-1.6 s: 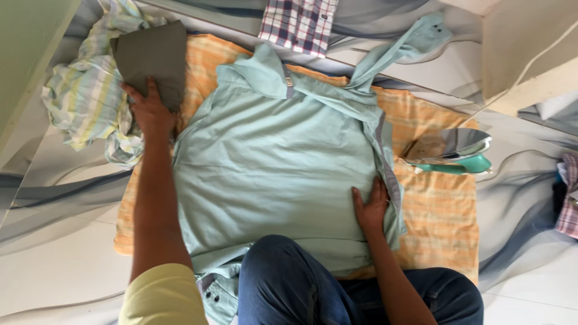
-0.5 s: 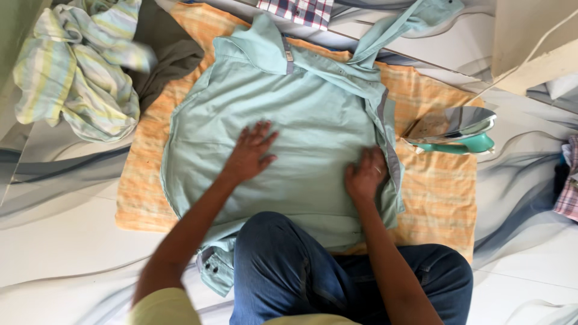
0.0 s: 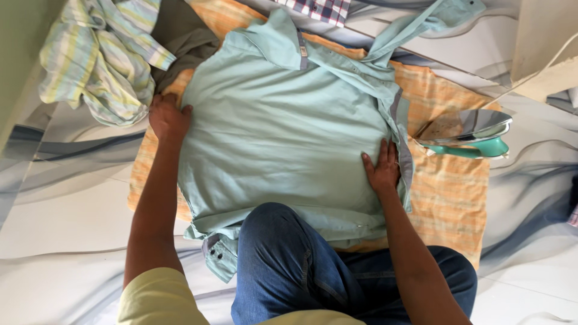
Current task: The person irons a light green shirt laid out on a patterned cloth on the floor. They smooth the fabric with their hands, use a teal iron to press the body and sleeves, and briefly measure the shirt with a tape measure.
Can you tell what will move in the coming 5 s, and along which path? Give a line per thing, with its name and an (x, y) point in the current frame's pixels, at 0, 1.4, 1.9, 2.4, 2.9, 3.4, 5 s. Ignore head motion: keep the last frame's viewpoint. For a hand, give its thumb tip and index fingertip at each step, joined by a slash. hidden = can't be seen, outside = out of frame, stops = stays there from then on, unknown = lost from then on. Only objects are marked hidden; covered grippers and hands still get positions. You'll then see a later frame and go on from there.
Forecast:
light green shirt: (289, 140) (288, 134) (286, 146) (277, 140) (283, 147) (285, 148) (285, 135)
left hand: (190, 110)/(176, 101) (216, 154)/(180, 134) (269, 114)/(250, 85) (341, 120)/(341, 95) (299, 102)/(290, 75) (240, 69)/(225, 45) (280, 54)/(278, 33)
right hand: (364, 157)/(385, 140) (363, 152)/(387, 137) (359, 133)/(383, 115) (379, 107)/(387, 103) (378, 109)/(396, 109) (373, 111)/(399, 103) (364, 117)/(397, 94)

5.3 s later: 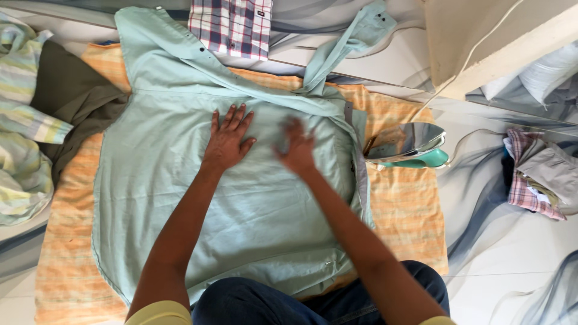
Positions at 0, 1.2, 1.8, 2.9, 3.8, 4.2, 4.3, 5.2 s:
light green shirt: (230, 181) (244, 179) (249, 178) (244, 174) (231, 175) (228, 175) (228, 174) (234, 165)
teal iron: (406, 146) (406, 146) (406, 146) (423, 141) (337, 177) (342, 179) (343, 175) (346, 163)
left hand: (251, 139)/(247, 111) (273, 140)/(277, 118) (243, 152)/(230, 122) (369, 236)/(363, 200) (386, 252)/(366, 212) (383, 251)/(363, 212) (379, 253)/(362, 216) (304, 176)/(282, 151)
right hand: (274, 149)/(288, 122) (281, 144)/(281, 125) (307, 170)/(322, 147) (416, 142)/(425, 133) (330, 156)/(334, 154) (340, 158)/(342, 160) (341, 152)/(348, 151) (343, 141)/(346, 141)

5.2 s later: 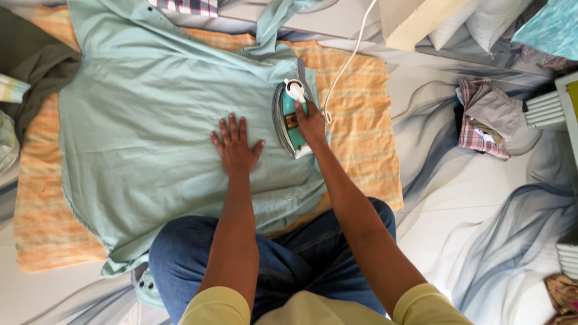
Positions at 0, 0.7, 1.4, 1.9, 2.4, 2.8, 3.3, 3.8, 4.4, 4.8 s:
teal iron: (294, 119) (291, 106) (292, 104) (289, 99) (285, 89) (285, 106) (277, 101) (269, 119) (256, 86) (249, 76)
left hand: (263, 140)/(240, 117) (257, 106)/(259, 91) (255, 70)/(261, 56) (217, 117)/(195, 84) (202, 126)/(175, 88) (201, 127)/(171, 90) stops
right hand: (296, 103)/(300, 105) (293, 88)/(301, 93) (295, 86)/(300, 91) (291, 82)/(297, 86) (287, 72)/(293, 76) (285, 87)/(289, 97) (279, 80)/(285, 85) (269, 99)/(275, 107) (257, 66)/(264, 70) (246, 54)/(254, 62)

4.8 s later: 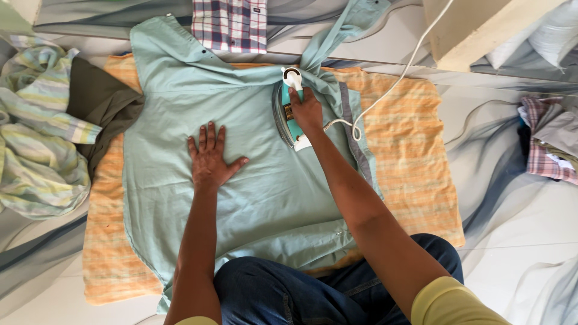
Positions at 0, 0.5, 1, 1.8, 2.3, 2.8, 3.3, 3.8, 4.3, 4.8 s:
teal iron: (293, 109) (297, 135) (279, 110) (303, 178) (306, 169) (331, 154) (339, 154) (320, 164) (274, 142) (274, 126)
left hand: (249, 160)/(221, 125) (249, 160)/(218, 126) (247, 160)/(217, 127) (244, 163)/(216, 130) (222, 172)/(189, 144) stops
right hand: (290, 90)/(297, 96) (296, 117)/(303, 121) (276, 88)/(284, 93) (302, 162)/(310, 164) (305, 155)/(311, 153) (332, 136)/(340, 138) (342, 137)/(348, 140) (320, 148)/(323, 153) (274, 123)/(279, 123) (270, 108)/(277, 108)

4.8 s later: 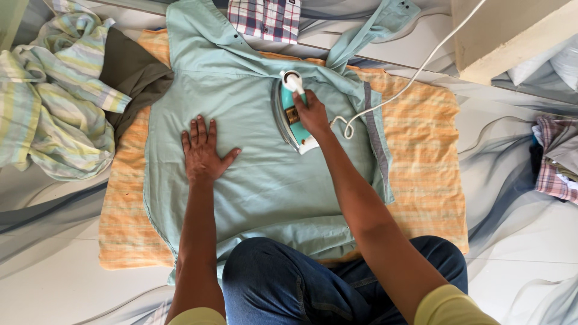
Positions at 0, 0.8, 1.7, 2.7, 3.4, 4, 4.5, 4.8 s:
teal iron: (294, 112) (272, 123) (234, 104) (228, 98) (206, 84) (204, 82) (212, 91) (213, 96)
dark olive garment: (135, 77) (135, 77) (135, 77) (77, 73) (112, 73) (95, 72) (110, 89) (110, 89)
pastel striped shirt: (60, 95) (60, 95) (60, 95) (41, 131) (60, 111) (43, 115) (41, 132) (41, 132)
left hand: (241, 149)/(210, 118) (238, 149)/(210, 120) (206, 147)/(199, 117) (100, 107)/(74, 82) (149, 92)/(132, 72) (121, 102)/(113, 96) (212, 127)/(178, 108) (214, 129)/(179, 108)
right hand: (293, 94)/(298, 95) (271, 110)/(277, 108) (231, 89)/(239, 84) (224, 84)/(235, 83) (205, 72)/(215, 67) (200, 69)/(212, 65) (205, 79)/(212, 73) (208, 82)/(216, 76)

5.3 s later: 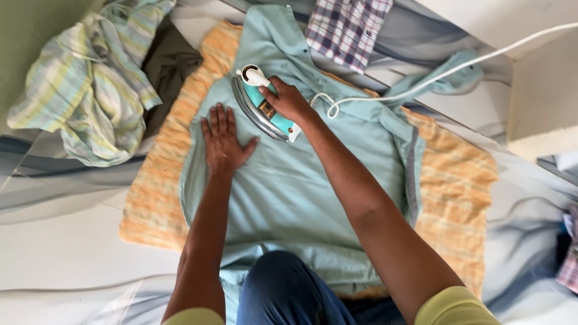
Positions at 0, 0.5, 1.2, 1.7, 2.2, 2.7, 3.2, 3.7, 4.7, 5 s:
teal iron: (264, 104) (330, 169) (311, 166) (269, 152) (233, 134) (238, 134) (239, 119) (250, 159) (347, 190) (375, 200)
left hand: (257, 138)/(226, 106) (249, 153)/(222, 127) (232, 165)/(200, 146) (227, 164)/(196, 142) (227, 165)/(209, 146) (225, 164)/(210, 147) (225, 166)/(210, 148) (219, 171)/(195, 144) (226, 168)/(212, 147) (269, 174)/(261, 150)
right hand: (260, 89)/(267, 89) (332, 163)/(334, 151) (313, 156)/(318, 148) (270, 140)/(277, 131) (231, 121)/(240, 112) (236, 121)/(243, 115) (233, 103)/(242, 97) (242, 153)/(251, 141) (349, 191)/(352, 175) (376, 200)/(380, 187)

